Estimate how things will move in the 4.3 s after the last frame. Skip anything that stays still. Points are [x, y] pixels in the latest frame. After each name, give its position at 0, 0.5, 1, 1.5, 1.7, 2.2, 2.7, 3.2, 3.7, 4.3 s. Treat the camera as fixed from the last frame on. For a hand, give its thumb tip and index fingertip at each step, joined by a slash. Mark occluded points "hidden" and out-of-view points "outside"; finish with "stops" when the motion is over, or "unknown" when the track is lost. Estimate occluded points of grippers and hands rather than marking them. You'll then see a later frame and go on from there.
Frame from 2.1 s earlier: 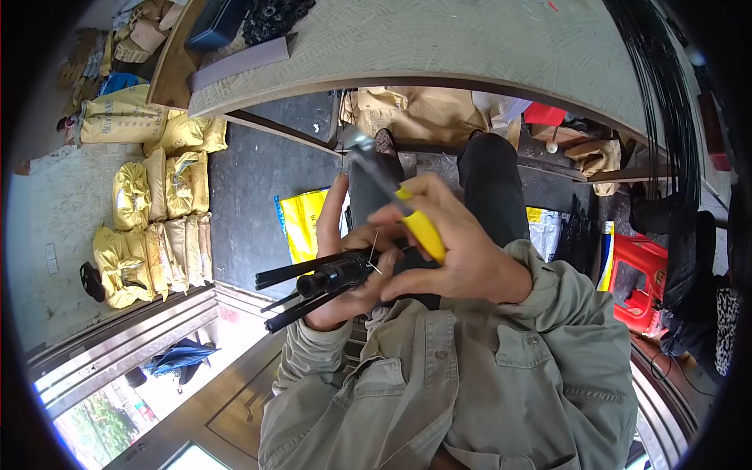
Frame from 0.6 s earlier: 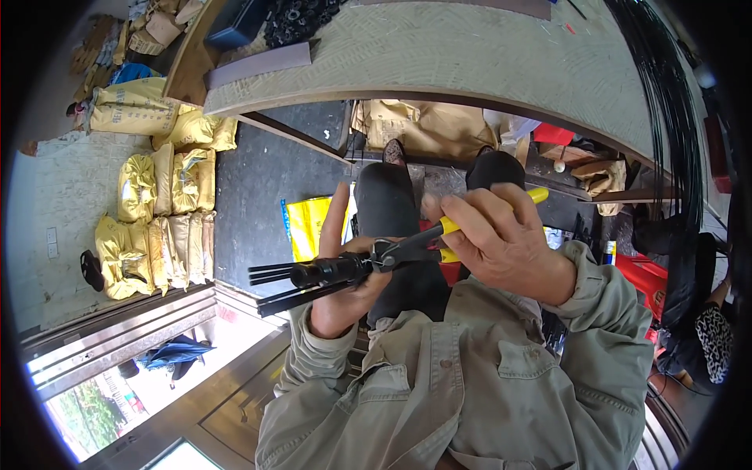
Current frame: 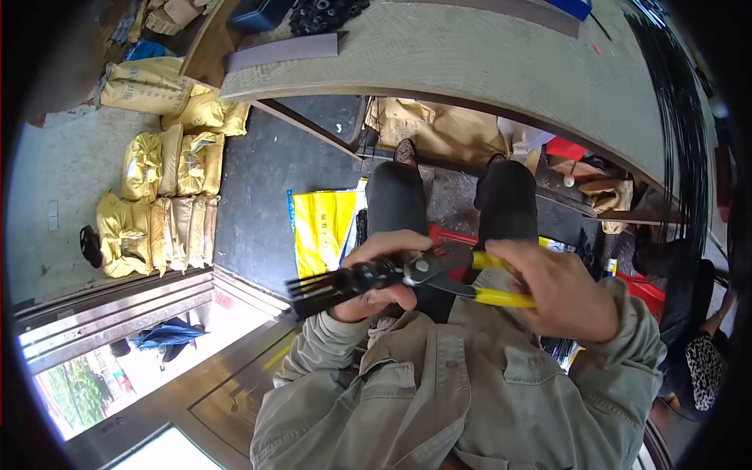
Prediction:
yellow-handled end-cutting pliers: [468, 275] [467, 255] [476, 256] [430, 276] [453, 250] [462, 248] outside outside outside [500, 158]
black umbrella rib assembly with runner: [362, 280] [370, 277] [377, 255] [358, 208] [357, 223] [362, 236] [365, 202] [357, 188] [363, 204] [401, 248]
left hand: [407, 311]/[416, 237] [421, 311]/[419, 242] [354, 274]/[420, 225] [318, 227]/[412, 211] [315, 243]/[416, 224] [338, 250]/[400, 221] [332, 198]/[387, 177] [337, 187]/[387, 173] [332, 202]/[383, 183] [382, 258]/[434, 222]
right hand: [501, 294]/[492, 236] [510, 254]/[494, 223] [504, 282]/[494, 254] [447, 315]/[445, 321] [462, 278]/[463, 255] [475, 271]/[475, 245] [520, 12]/[534, 7] outside outside [442, 240]/[436, 226]

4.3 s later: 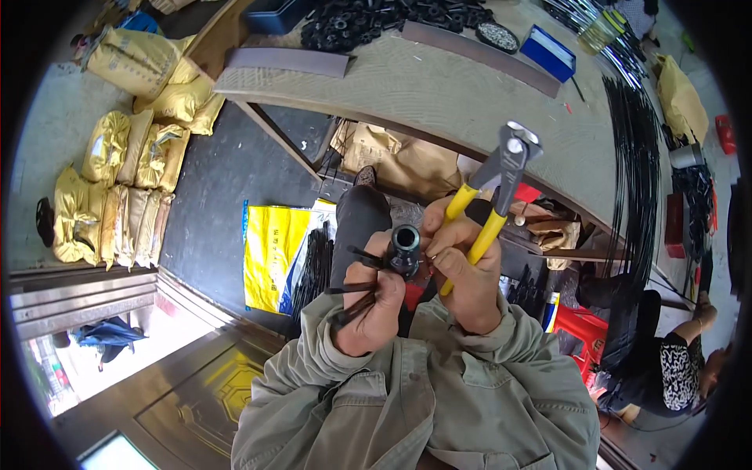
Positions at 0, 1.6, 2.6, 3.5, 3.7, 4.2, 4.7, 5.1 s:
yellow-handled end-cutting pliers: [488, 197] [504, 230] [461, 271] [452, 267] [473, 296] [479, 303] [514, 112] [525, 111]
black umbrella rib assembly with runner: [395, 264] [403, 287] [369, 279] [367, 289] [369, 300] [374, 307] [366, 256] [406, 223]
left hand: [386, 270]/[420, 245] [395, 296]/[424, 264] [364, 286]/[396, 256] [363, 297]/[397, 247] [371, 315]/[412, 270] [373, 322]/[413, 277] [385, 249]/[381, 221] [238, 183]/[272, 164]
right hand: [434, 259]/[427, 247] [430, 287]/[429, 272] [483, 276]/[476, 255] [471, 271]/[464, 253] [495, 312]/[487, 301] [502, 324]/[493, 302] [511, 136]/[522, 116] [460, 264]/[445, 224]

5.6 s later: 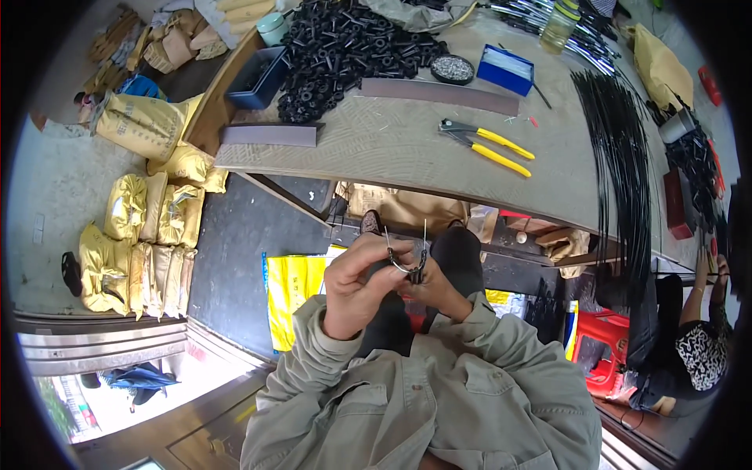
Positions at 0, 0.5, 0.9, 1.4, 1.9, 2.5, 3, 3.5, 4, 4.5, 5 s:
black umbrella rib assembly with runner: [411, 273] [401, 268] [360, 294] [365, 271] [406, 221] [430, 220] [420, 231] [400, 259] [370, 288] [358, 308] [370, 269]
round black plastic umbrella notch cap: hidden hidden hidden [338, 104] [394, 174] [429, 201] [420, 224] [399, 251] [368, 282] [356, 304] [358, 265]
left hand: [406, 283]/[398, 240] [404, 275]/[394, 241] [362, 299]/[370, 283] [377, 285]/[384, 269] [414, 234]/[406, 200] [434, 233]/[422, 203] [425, 245]/[412, 212] [388, 263]/[387, 236] [357, 295]/[368, 273] [347, 311]/[356, 293] [354, 278]/[349, 252]
right hand: [388, 285]/[384, 274] [404, 279]/[406, 241] [388, 279]/[389, 268] [340, 109]/[346, 98] [401, 188]/[392, 165] [434, 225]/[432, 194] [431, 225]/[428, 213] [404, 273]/[412, 256] [370, 310]/[386, 282] [372, 306]/[380, 281] [366, 280]/[371, 258]

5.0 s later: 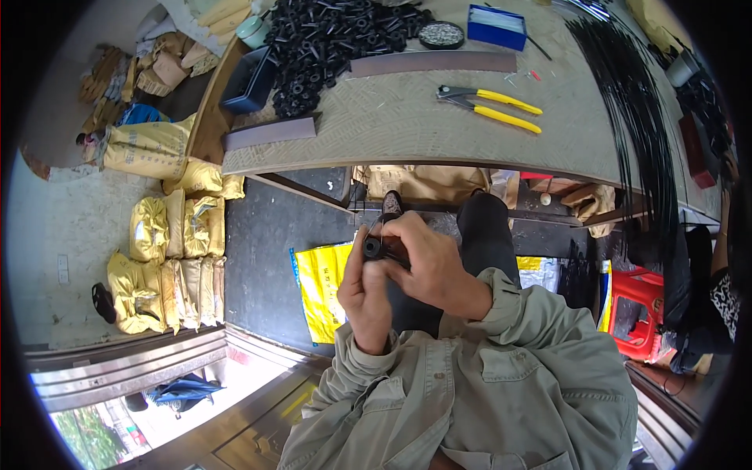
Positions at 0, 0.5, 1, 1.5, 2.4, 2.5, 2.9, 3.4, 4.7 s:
yellow-handled end-cutting pliers: [485, 105] [485, 105] [485, 105] [485, 105] [474, 234] [473, 230] [447, 239] [474, 299] [488, 331]
black umbrella rib assembly with runner: [385, 250] [369, 289] [374, 298] [374, 284] [354, 273] [369, 278] [373, 285] [394, 318] [428, 333]
round black plastic umbrella notch cap: [372, 248] [348, 294] [354, 302] [364, 280] [346, 266] [363, 272] [367, 277] [388, 317] [421, 332]
left hand: [371, 262]/[363, 236] [365, 298]/[354, 268] [375, 311]/[360, 277] [377, 309]/[392, 261] [328, 287]/[374, 277] [342, 294]/[387, 281] [344, 293]/[390, 263] [412, 344]/[411, 276] [435, 364]/[455, 306]
right hand: [382, 262]/[383, 239] [387, 282]/[376, 267] [395, 292]/[380, 278] [452, 206]/[448, 181] [479, 281]/[469, 303] [472, 255]/[460, 246] [481, 204]/[430, 195] [505, 330]/[488, 292] [521, 334]/[495, 323]

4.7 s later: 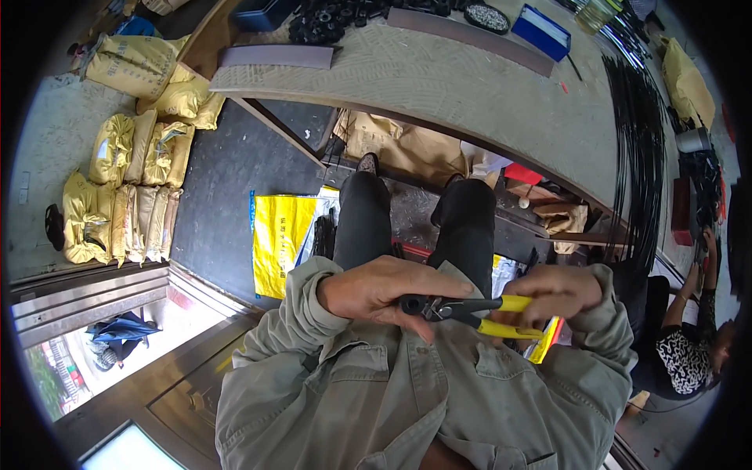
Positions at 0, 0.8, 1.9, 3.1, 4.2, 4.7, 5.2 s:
yellow-handled end-cutting pliers: [484, 315] [472, 233] [531, 57] [497, 4] [494, 169] [487, 178] [466, 185]
black umbrella rib assembly with runner: [418, 307] [397, 254] [382, 222] [373, 186] [404, 238] [403, 240] [381, 234]
round black plastic umbrella notch cap: [411, 304] [393, 252] [379, 208] [362, 164] [397, 233] [395, 237] [371, 229]
left hand: [418, 342]/[457, 282] [431, 291]/[420, 219] [375, 214]/[398, 184] [347, 160]/[392, 150] [377, 244]/[419, 216] [375, 248]/[416, 217] [354, 240]/[393, 209]
right hand: [516, 324]/[487, 308] [510, 229]/[496, 208] [500, 85]/[505, 85] [489, 41]/[484, 54] [424, 235]/[421, 217] [415, 239]/[418, 220] [385, 231]/[393, 212]

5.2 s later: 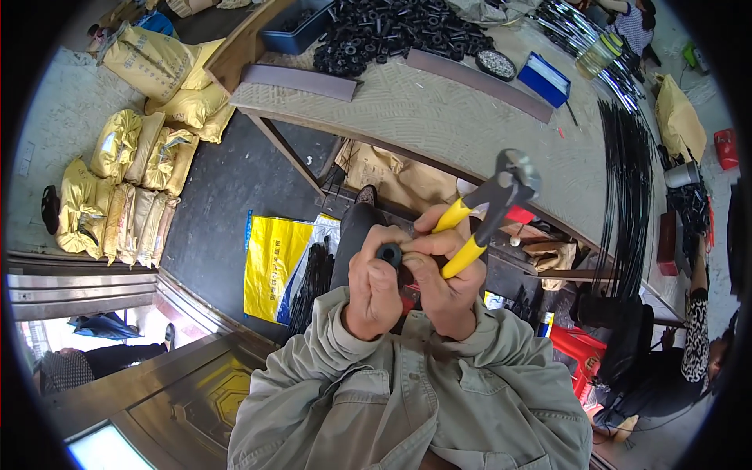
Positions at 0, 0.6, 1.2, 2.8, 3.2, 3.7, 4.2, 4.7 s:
yellow-handled end-cutting pliers: [476, 221] [446, 250] [445, 250] [559, 170] stops
black umbrella rib assembly with runner: [392, 261] [375, 259] [381, 258] [327, 261] [336, 247] [319, 276] [319, 276] hidden
round black plastic umbrella notch cap: [389, 255] [366, 252] [376, 249] hidden hidden hidden hidden hidden
bunch of loose thin black umbrella ribs: hidden hidden hidden [624, 194] [620, 191] [627, 184] [697, 126] [639, 109]
left hand: [377, 263]/[407, 239] [345, 254]/[386, 239] [371, 253]/[398, 221] [329, 222]/[320, 209] [344, 237]/[341, 225] [407, 289]/[406, 282] [404, 284]/[403, 277] [515, 243]/[522, 225]
right hand: [400, 258]/[409, 241] [466, 252]/[456, 228] [475, 259]/[467, 239] [606, 188]/[619, 191] [604, 189]/[614, 185] [622, 174]/[628, 177] [700, 104]/[702, 113] [629, 80]/[634, 78]

